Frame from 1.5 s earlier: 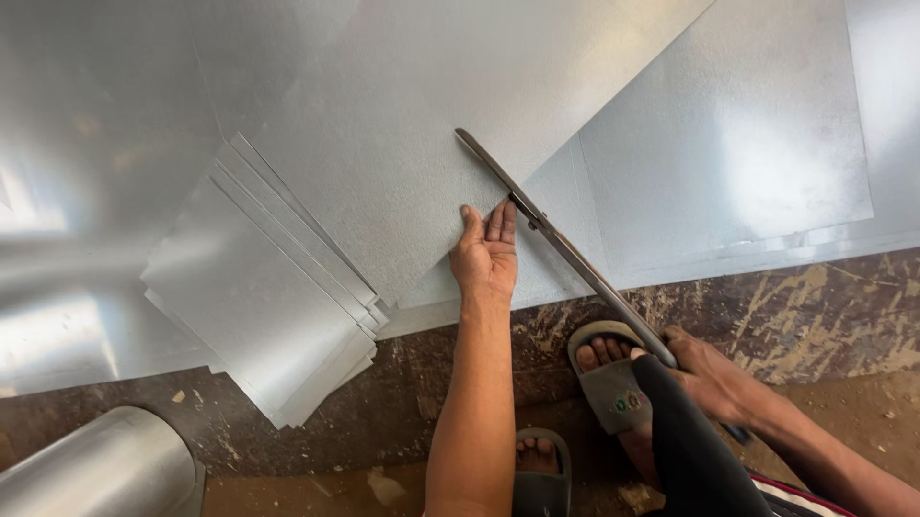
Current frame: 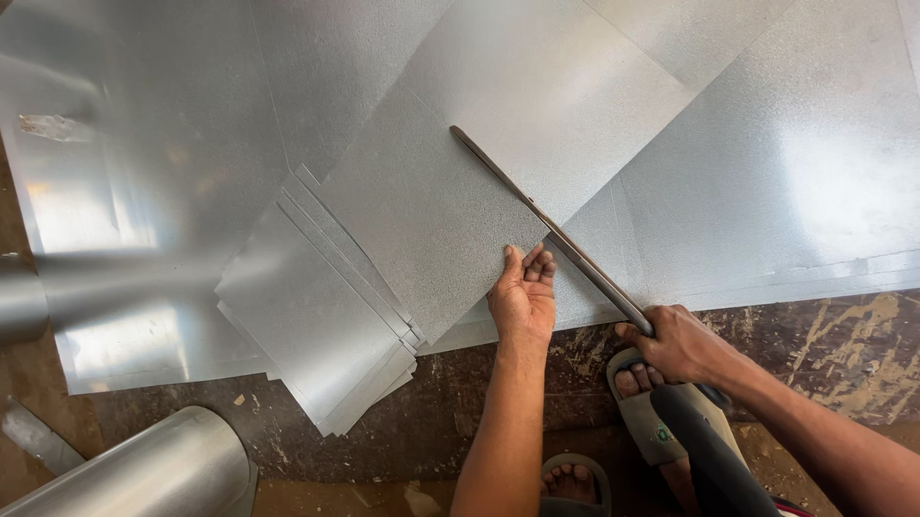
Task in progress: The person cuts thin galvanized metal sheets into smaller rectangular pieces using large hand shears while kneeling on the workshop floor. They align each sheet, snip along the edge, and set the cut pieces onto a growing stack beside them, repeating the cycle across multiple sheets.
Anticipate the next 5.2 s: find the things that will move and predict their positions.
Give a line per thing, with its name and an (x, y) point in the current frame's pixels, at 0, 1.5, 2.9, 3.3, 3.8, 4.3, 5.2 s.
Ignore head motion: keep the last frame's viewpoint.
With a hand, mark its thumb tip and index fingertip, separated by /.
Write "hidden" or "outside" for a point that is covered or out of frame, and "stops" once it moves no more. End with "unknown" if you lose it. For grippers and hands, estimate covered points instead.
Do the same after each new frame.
large rusty hand shears: (553, 230) (546, 254) (512, 223) (517, 237) (488, 255) (487, 267) (522, 236)
galvanized metal sheet: (539, 101) (585, 153) (599, 180) (599, 180) (599, 180) (597, 159) (422, 186)
small rectangular metal piece: hidden hidden (304, 271) (263, 301) (310, 306) stops
left hand: (508, 251)/(524, 252) (515, 311)/(522, 291) (303, 339)/(274, 331) (317, 354)/(334, 331) (535, 273)/(518, 240) (578, 221)/(548, 223) (415, 272)/(427, 276)
right hand: (613, 330)/(643, 354) (615, 348)/(631, 363) (581, 315)/(614, 333) (583, 325)/(615, 342) (585, 334)/(608, 323) (597, 348)/(619, 347) (612, 334)/(639, 332)

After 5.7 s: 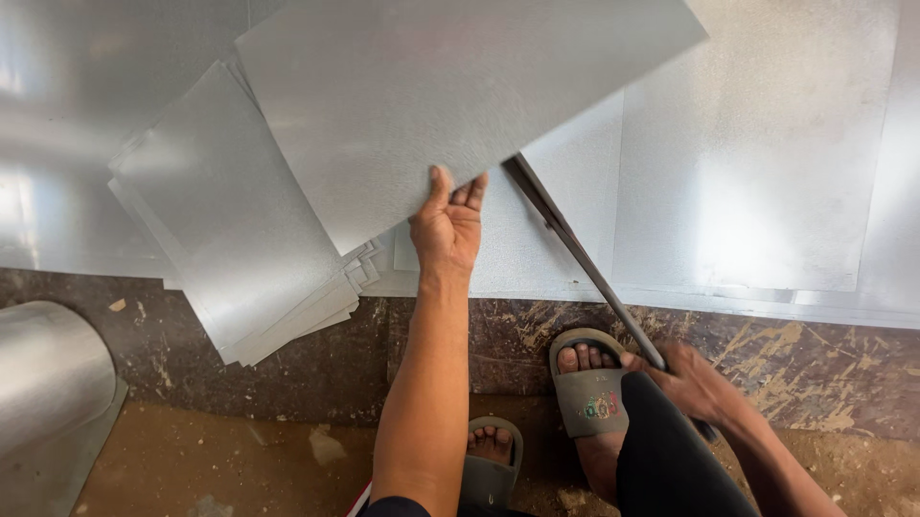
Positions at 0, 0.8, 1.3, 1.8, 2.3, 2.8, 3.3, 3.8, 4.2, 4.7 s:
large rusty hand shears: (568, 237) (593, 272) (596, 273) (593, 274) (581, 246) (570, 222) (563, 224) (556, 213) (552, 207) (543, 197)
galvanized metal sheet: (453, 79) (496, 107) (498, 106) (502, 106) (522, 89) (533, 88) (543, 96) (567, 112) (588, 123) (603, 116)
left hand: (437, 170)/(442, 155) (499, 197)/(518, 196) (502, 198)/(518, 196) (501, 201)/(519, 198) (497, 199)/(520, 197) (494, 199)/(501, 197) (495, 200)/(505, 201) (500, 216)/(509, 212) (506, 225)/(511, 218) (506, 226)/(513, 222)
right hand: (628, 361)/(650, 378) (639, 407)/(638, 403) (646, 416)/(643, 405) (639, 416)/(638, 411) (615, 368)/(628, 398) (596, 333)/(611, 359) (590, 331)/(604, 359) (574, 315)/(585, 337) (572, 298)/(573, 312) (561, 293)/(571, 316)

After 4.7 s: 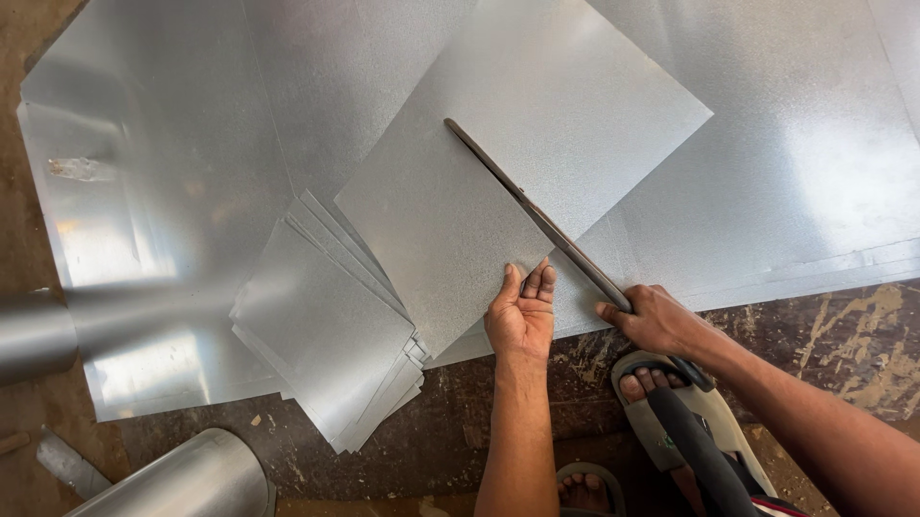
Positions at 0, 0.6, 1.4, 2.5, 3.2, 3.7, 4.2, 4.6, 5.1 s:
large rusty hand shears: (546, 225) (540, 211) (528, 198) (511, 234) stops
galvanized metal sheet: (517, 158) (523, 162) (579, 122) (579, 122) (573, 93) (594, 88) (329, 262) (335, 325) (481, 418)
small rectangular metal piece: hidden hidden (438, 232) (319, 324) (319, 324) (319, 324) (319, 324) hidden hidden
left hand: (509, 266)/(521, 259) (514, 274)/(524, 267) (494, 274)/(506, 274) (610, 204)/(552, 198) (604, 175)/(535, 179) (662, 252)/(668, 230) (392, 308)/(383, 300) (369, 361)/(362, 365) (527, 283)/(521, 275)
right hand: (596, 310)/(621, 329) (575, 286)/(604, 310) (582, 278)/(599, 295) (716, 132)/(739, 135) (703, 139)/(719, 124) (685, 135)/(691, 141) (482, 271)/(486, 274) (572, 307)/(579, 315) outside

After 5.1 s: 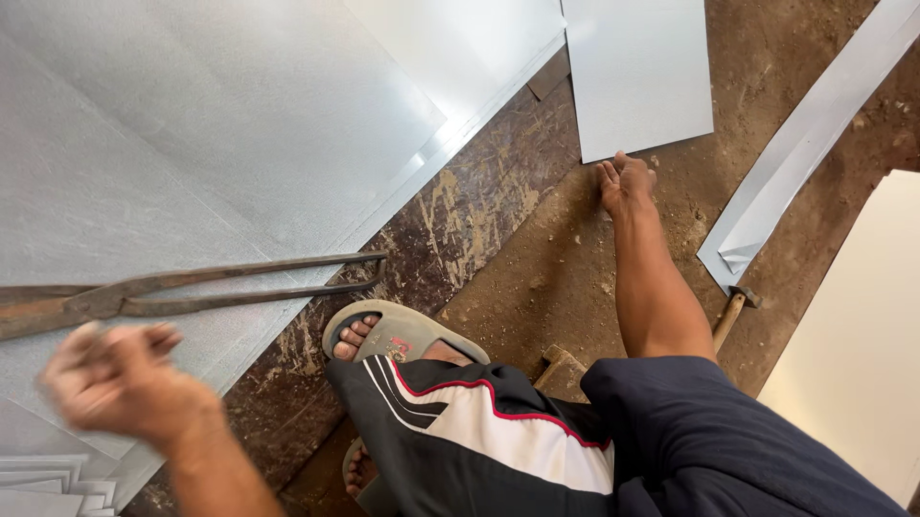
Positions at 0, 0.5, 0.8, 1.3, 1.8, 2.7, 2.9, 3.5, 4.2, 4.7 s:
large rusty hand shears: (129, 297) (129, 297) (129, 297) (129, 297) (129, 297) (129, 297) (129, 297) (129, 297) (227, 236) (338, 238)
long galvanized metal sheet: (640, 72) (593, 75) (644, 79) outside (575, 25) (262, 163) (184, 142) (42, 160) outside (26, 175)
left hand: (125, 332)/(102, 329) (323, 250)/(316, 233) (338, 250)/(335, 229) (311, 264)/(304, 237) (447, 261)/(423, 211) (56, 386)/(50, 383) (6, 451)/(7, 448) (165, 325)/(173, 313) outside (79, 297)/(111, 274)
right hand: (619, 151)/(641, 167) (522, 102)/(520, 104) (618, 148)/(618, 149) (781, 76)/(781, 64) (444, 98)/(422, 99) (402, 164)/(383, 174) (303, 177)/(304, 188) (266, 246)/(276, 225) (277, 281)/(279, 258) (452, 278)/(472, 278)

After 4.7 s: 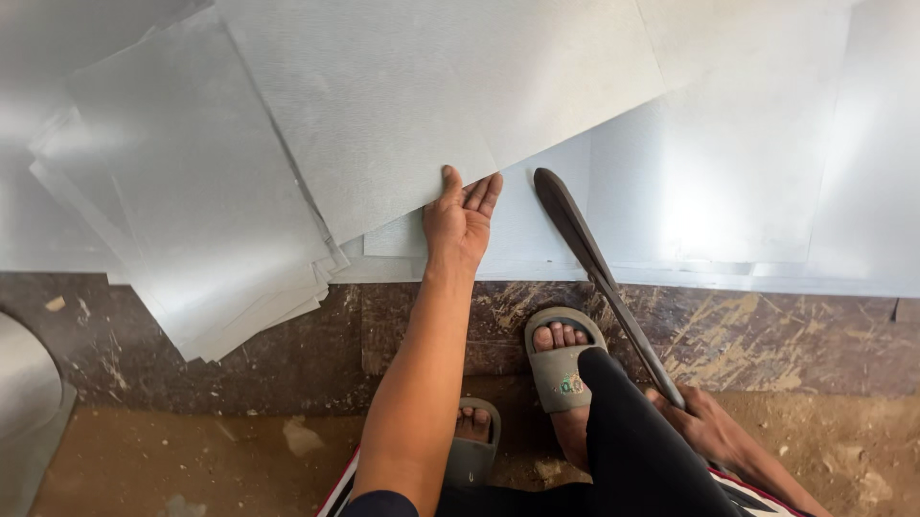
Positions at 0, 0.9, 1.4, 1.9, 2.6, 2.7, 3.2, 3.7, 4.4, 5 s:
large rusty hand shears: (604, 280) (590, 259) (592, 257) (590, 258) (620, 227) (615, 227) (634, 192) (669, 172) (610, 176) (611, 209)
long galvanized metal sheet: (503, 72) (507, 96) (506, 94) (518, 87) (531, 72) (533, 71) (542, 50) (562, 53) (575, 57) (638, 103)
left hand: (450, 171)/(469, 169) (477, 187)/(498, 187) (477, 186)/(496, 185) (477, 184)/(493, 184) (471, 182)/(489, 182) (471, 182)/(489, 183) (469, 185)/(493, 187) (475, 193)/(486, 192) (559, 233)/(542, 208) (530, 254)/(549, 235)
right hand: (656, 399)/(663, 412) (619, 391)/(613, 391) (612, 383)/(617, 398) (612, 384)/(626, 409) (584, 341)/(588, 359) (578, 339)/(585, 367) (558, 304)/(571, 331) (545, 267)/(555, 287) (561, 297)/(575, 310) (590, 308)/(602, 335)

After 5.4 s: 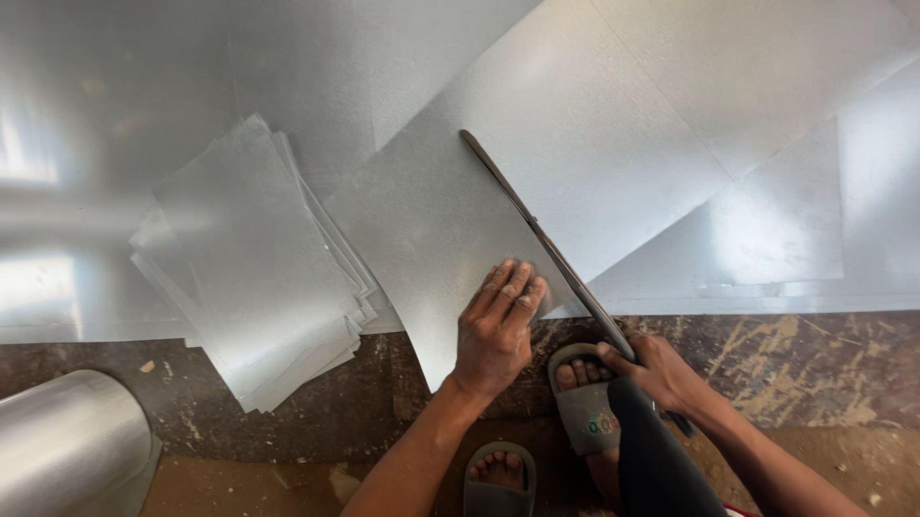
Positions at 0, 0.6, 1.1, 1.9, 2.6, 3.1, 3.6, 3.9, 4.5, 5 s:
large rusty hand shears: (549, 247) (533, 230) (519, 214) (515, 217) (468, 263) (504, 277) (571, 260) (577, 265) (649, 344) (603, 316)
long galvanized metal sheet: (604, 151) (598, 143) (627, 148) (627, 148) (633, 132) (577, 125) (468, 159) (473, 149) (470, 150) (487, 162)
small rectangular metal piece: hidden hidden (416, 230) (241, 268) stops
left hand: (524, 302)/(542, 280) (527, 312)/(542, 289) (491, 296)/(504, 272) (351, 339)/(343, 304) (587, 246)/(526, 234) (463, 179)/(456, 175) (326, 240)/(282, 225) (528, 272)/(530, 260) (490, 230)/(513, 223) (496, 244)/(522, 235)
right hand: (599, 346)/(618, 374) (584, 330)/(606, 354) (572, 311)/(592, 327) (573, 324)/(604, 324) (566, 347)/(580, 321) (579, 359)/(611, 360) (637, 386)/(660, 393) (636, 390)/(647, 387) (716, 473)/(714, 478) (659, 434)/(661, 426)

